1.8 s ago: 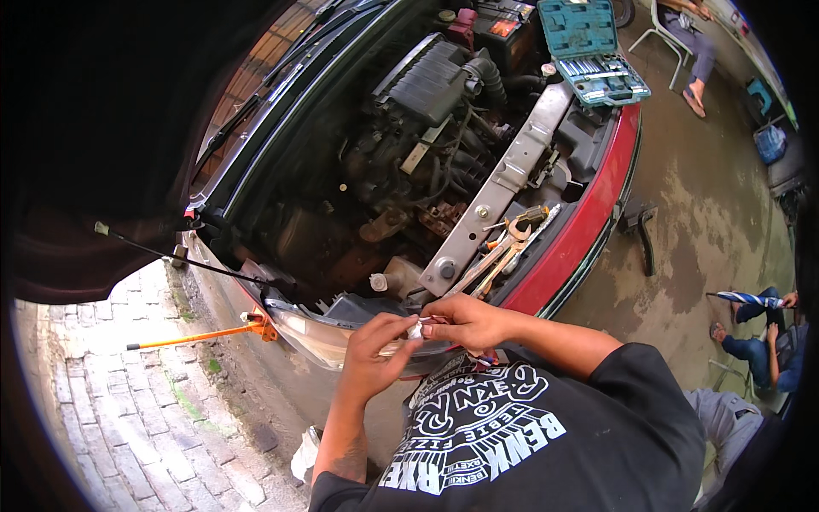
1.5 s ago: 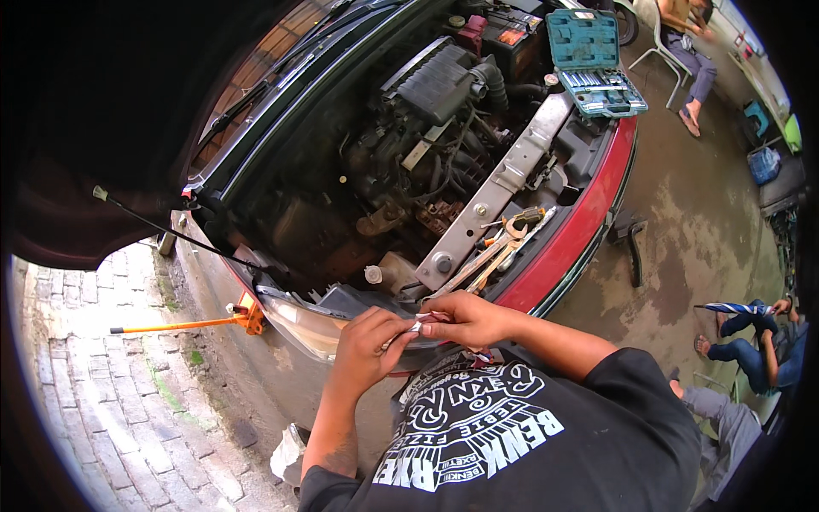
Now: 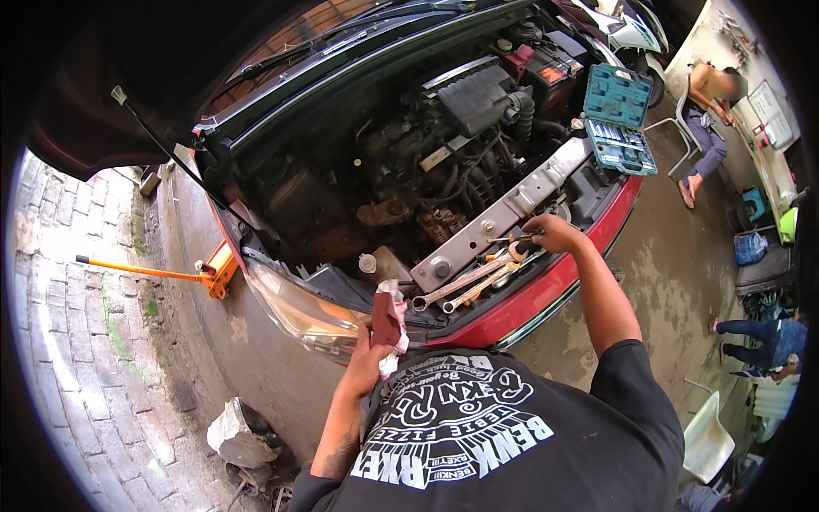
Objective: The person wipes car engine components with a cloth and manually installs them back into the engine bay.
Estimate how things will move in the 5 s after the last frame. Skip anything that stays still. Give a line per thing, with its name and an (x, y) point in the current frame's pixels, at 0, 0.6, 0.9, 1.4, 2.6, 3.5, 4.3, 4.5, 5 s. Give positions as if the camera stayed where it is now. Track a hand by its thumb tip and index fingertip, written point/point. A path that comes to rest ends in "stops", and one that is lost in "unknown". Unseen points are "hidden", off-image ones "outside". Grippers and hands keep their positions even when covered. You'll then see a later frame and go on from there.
multicolored patchwork cloth: (389, 326) (405, 307) (433, 206) (428, 144) (434, 152) (433, 151) (432, 154) (435, 173) (436, 237)
black and yellow screwdriver: (518, 237) (531, 218) (513, 199) (459, 161) hidden hidden hidden hidden hidden
left hand: (390, 347)/(386, 323) (407, 314)/(396, 300) (422, 207)/(422, 201) (419, 139)/(412, 133) (435, 164)/(430, 170) (433, 161)/(429, 167) (438, 174)/(433, 177) (460, 211)/(454, 208) (421, 252)/(394, 235)
right hand: (536, 241)/(525, 229) (546, 222)/(537, 222) (518, 205)/(516, 204) (462, 162)/(466, 167) (445, 147)/(439, 151) (442, 149)/(439, 157) (443, 165)/(435, 170) (448, 177)/(436, 168) (417, 253)/(421, 218)

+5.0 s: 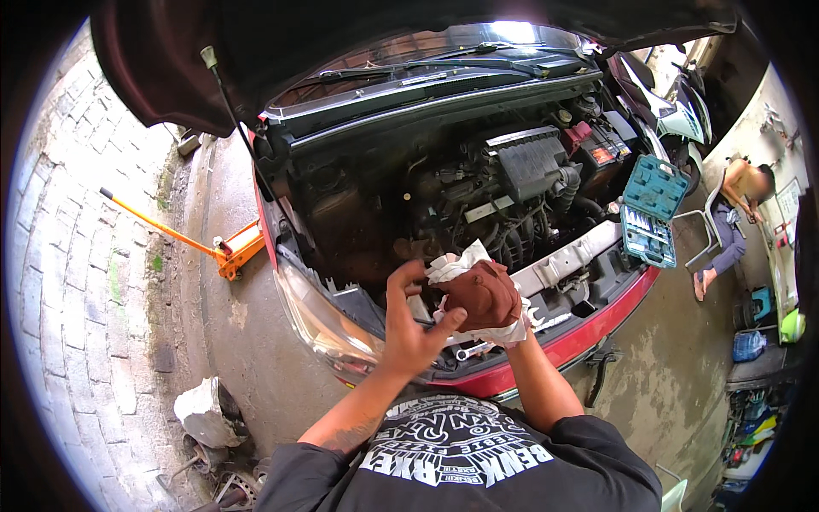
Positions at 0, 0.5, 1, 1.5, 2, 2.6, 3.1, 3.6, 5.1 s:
multicolored patchwork cloth: (479, 294) (416, 326) (454, 344) (491, 309) (480, 243) (480, 192) (483, 191) (487, 192) (483, 216)
black and yellow screwdriver: hidden (486, 320) (509, 325) (537, 295) (565, 283) hidden hidden hidden (496, 219)
left hand: (466, 306)/(445, 284) (402, 317)/(404, 303) (436, 353)/(420, 306) (468, 316)/(469, 303) (473, 232)/(469, 233) (468, 190)/(466, 180) (468, 205)/(469, 202) (475, 205)/(475, 200) (476, 233)/(481, 228)
right hand: (454, 302)/(470, 274) (475, 331)/(470, 329) (479, 337)/(491, 330) (525, 307)/(521, 307) (570, 296)/(566, 289) (486, 205)/(491, 206) (481, 201)/(486, 204) (484, 204)/(487, 204) (491, 218)/(491, 220)

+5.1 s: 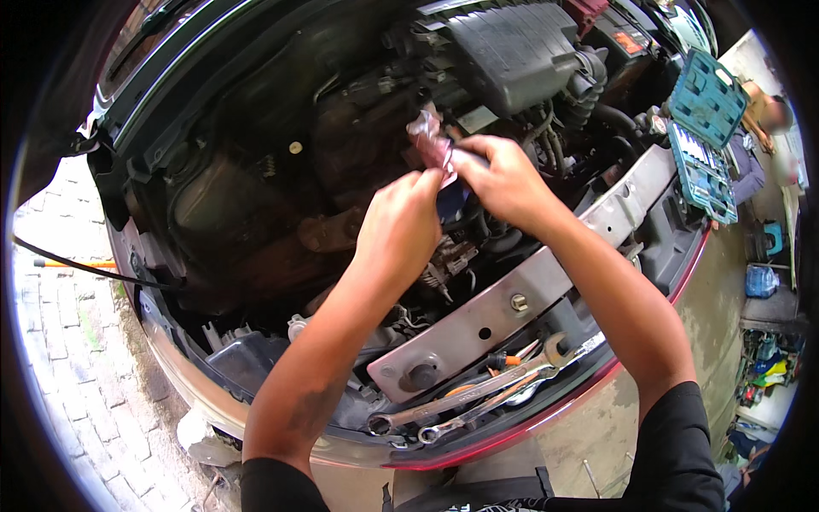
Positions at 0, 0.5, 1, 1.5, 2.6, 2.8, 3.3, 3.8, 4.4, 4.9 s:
multicolored patchwork cloth: (435, 154) (456, 189) (476, 208) (427, 222) (426, 124) (430, 128) (426, 129) (443, 132) stops
black and yellow screwdriver: (466, 155) (504, 231) (531, 275) (508, 226) hidden hidden hidden hidden hidden hidden
left hand: (425, 194)/(435, 181) (440, 290)/(459, 256) (487, 284)/(438, 215) (407, 220)/(413, 207) (413, 110)/(405, 107) (406, 109)/(402, 103) (340, 157)/(335, 139) (172, 334)/(159, 337) (173, 330)/(165, 333) (176, 329)/(167, 331)
right hand: (453, 156)/(455, 158) (498, 236)/(484, 234) (533, 246)/(505, 274) (513, 242)/(505, 245) (446, 125)/(447, 117) (438, 109)/(429, 105) (442, 115)/(444, 103) (449, 121)/(451, 114) (455, 115)/(449, 123) (461, 126)/(466, 122)

